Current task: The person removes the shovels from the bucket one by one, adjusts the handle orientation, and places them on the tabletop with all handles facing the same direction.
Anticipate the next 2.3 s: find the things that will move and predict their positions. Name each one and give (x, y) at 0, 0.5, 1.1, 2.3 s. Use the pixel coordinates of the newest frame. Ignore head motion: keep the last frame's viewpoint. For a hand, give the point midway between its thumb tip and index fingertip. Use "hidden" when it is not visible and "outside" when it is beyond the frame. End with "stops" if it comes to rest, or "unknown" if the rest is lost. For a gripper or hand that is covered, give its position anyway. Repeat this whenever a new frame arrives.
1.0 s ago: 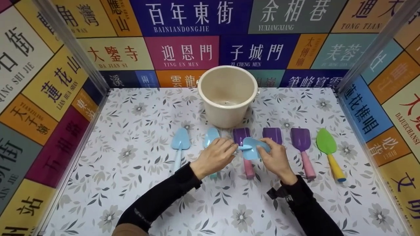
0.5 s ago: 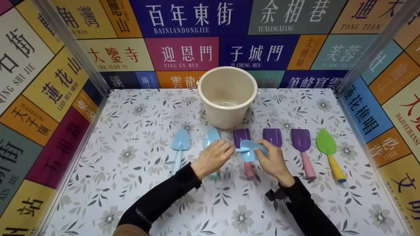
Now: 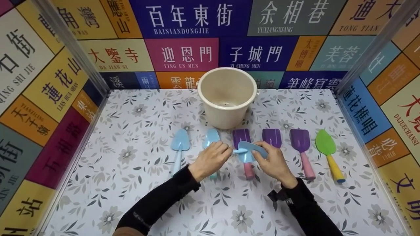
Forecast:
light blue toy shovel: (244, 151) (212, 135) (161, 137) (149, 145)
left hand: (235, 148) (206, 138) (164, 145) (152, 153)
right hand: (257, 146) (267, 153) (286, 166) (293, 172)

